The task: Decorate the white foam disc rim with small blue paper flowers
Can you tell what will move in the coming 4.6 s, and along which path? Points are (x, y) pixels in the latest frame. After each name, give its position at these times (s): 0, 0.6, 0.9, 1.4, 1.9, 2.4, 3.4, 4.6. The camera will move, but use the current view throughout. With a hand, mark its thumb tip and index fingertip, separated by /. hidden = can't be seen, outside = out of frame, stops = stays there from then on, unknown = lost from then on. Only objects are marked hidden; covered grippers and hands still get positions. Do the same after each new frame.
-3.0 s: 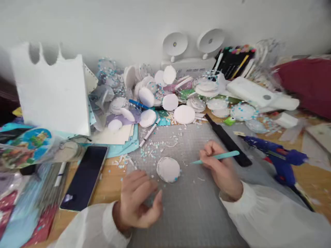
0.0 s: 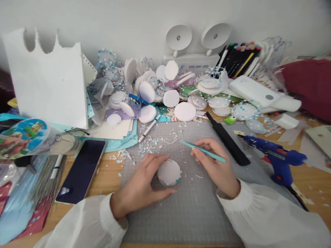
teal tweezers: (204, 152) (203, 149) (200, 147) (189, 142) (205, 161) (202, 178) (200, 184) (213, 176)
small blue paper flower: hidden hidden hidden hidden (181, 162) (172, 185) (174, 185) (182, 184)
left hand: (173, 190)/(171, 158) (175, 198)/(169, 156) (148, 166)/(134, 184) (156, 179)/(140, 196) (158, 185)/(141, 201) (169, 197)/(172, 197) (163, 175)/(164, 183) (160, 174)/(153, 189)
right hand: (194, 149)/(196, 147) (193, 147)/(200, 147) (190, 146)/(195, 148) (180, 141)/(185, 142) (201, 161)/(210, 161) (196, 183)/(207, 181) (192, 188)/(200, 193) (206, 180)/(218, 180)

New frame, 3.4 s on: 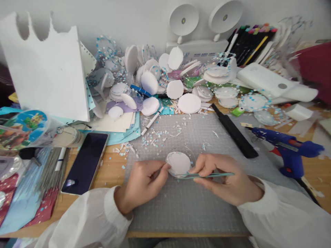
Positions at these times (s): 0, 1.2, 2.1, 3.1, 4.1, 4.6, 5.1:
white foam disc with wire loop and blue flowers: (179, 164) (179, 164) (179, 164) (179, 164) (176, 164) (159, 150) (141, 142)
teal tweezers: (206, 176) (222, 167) (207, 172) (210, 169) (242, 147) (265, 138) (284, 139)
small blue paper flower: (178, 177) (188, 176) (177, 181) (182, 182) hidden hidden hidden
left hand: (167, 167)/(168, 175) (164, 166)/(157, 181) (175, 185)/(182, 184) (174, 185)/(183, 185) (182, 188)/(169, 184) (158, 157)/(152, 167) (132, 135)/(129, 146)
right hand: (197, 180)/(206, 184) (214, 171)/(227, 171) (204, 177)/(215, 175) (207, 172)/(219, 170) (249, 144)/(253, 144) (268, 138)/(269, 139) (278, 138)/(277, 138)

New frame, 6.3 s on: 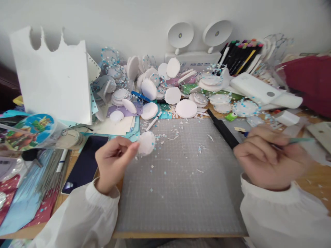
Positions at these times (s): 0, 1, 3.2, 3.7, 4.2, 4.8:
white foam disc with wire loop and blue flowers: (146, 143) (162, 157) stops
teal tweezers: (297, 141) (214, 156) (172, 212) (171, 208) (170, 204) (170, 205)
blue hot glue gun: (275, 149) (275, 149) (316, 151) (220, 162) (215, 161) (214, 161)
small blue paper flower: hidden (190, 160) (170, 174) stops
left hand: (138, 142)/(132, 152) (165, 176)/(167, 175) (174, 195)/(156, 200) (171, 194)/(154, 198) stops
right hand: (284, 144)/(285, 141) (213, 156)/(222, 157) (277, 159)/(294, 160) (207, 166)/(213, 168) (205, 168)/(215, 175) unknown

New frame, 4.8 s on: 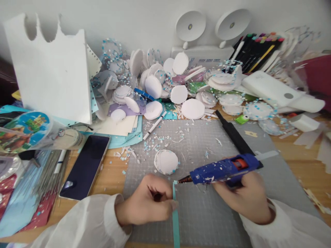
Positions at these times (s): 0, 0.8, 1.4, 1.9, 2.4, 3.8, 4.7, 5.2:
white foam disc with wire loop and blue flowers: (167, 162) (167, 162) (167, 162) (167, 162) (167, 162) (168, 163) (174, 178) (173, 176)
teal tweezers: (176, 218) (176, 220) (176, 220) (176, 223) (178, 226) (216, 150) (218, 162) (215, 161)
blue hot glue gun: (226, 170) (225, 169) (226, 174) (321, 154) (300, 158) stops
small blue paper flower: (175, 182) (176, 182) (176, 182) (176, 182) (176, 182) (189, 155) (187, 167) (185, 166)
left hand: (176, 207)/(159, 208) (178, 207)/(159, 207) (178, 208)/(159, 208) (178, 207)/(160, 209) (181, 206)/(161, 210) (169, 175)/(165, 141) (174, 200)/(168, 153) (174, 198)/(168, 153)

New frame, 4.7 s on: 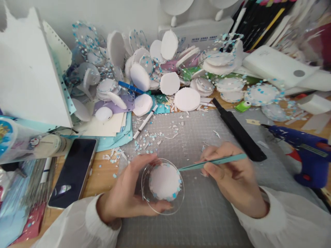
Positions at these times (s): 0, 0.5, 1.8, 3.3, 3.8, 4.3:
white foam disc with wire loop and blue flowers: (165, 182) (164, 181) (163, 182) (192, 232) stops
teal tweezers: (213, 163) (210, 162) (199, 157) (204, 160) (210, 175) (210, 181)
left hand: (167, 205)/(155, 156) (167, 203)/(156, 156) (168, 202)/(158, 160) (169, 221)/(169, 169) (182, 199)/(180, 192) (180, 202)/(174, 200)
right hand: (206, 164)/(212, 167) (204, 165)/(211, 164) (197, 156)/(204, 160) (208, 164)/(203, 155) (209, 184)/(204, 171) (204, 193)/(202, 182)

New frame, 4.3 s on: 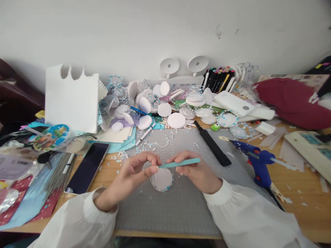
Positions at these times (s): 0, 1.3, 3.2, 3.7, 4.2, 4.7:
teal tweezers: (179, 163) (197, 139) (193, 141) (193, 142) (193, 142) (189, 141)
left hand: (160, 167)/(157, 171) (137, 160)/(137, 168) unknown
right hand: (176, 170)/(176, 164) (204, 142)/(204, 144) (192, 141)/(198, 145) stops

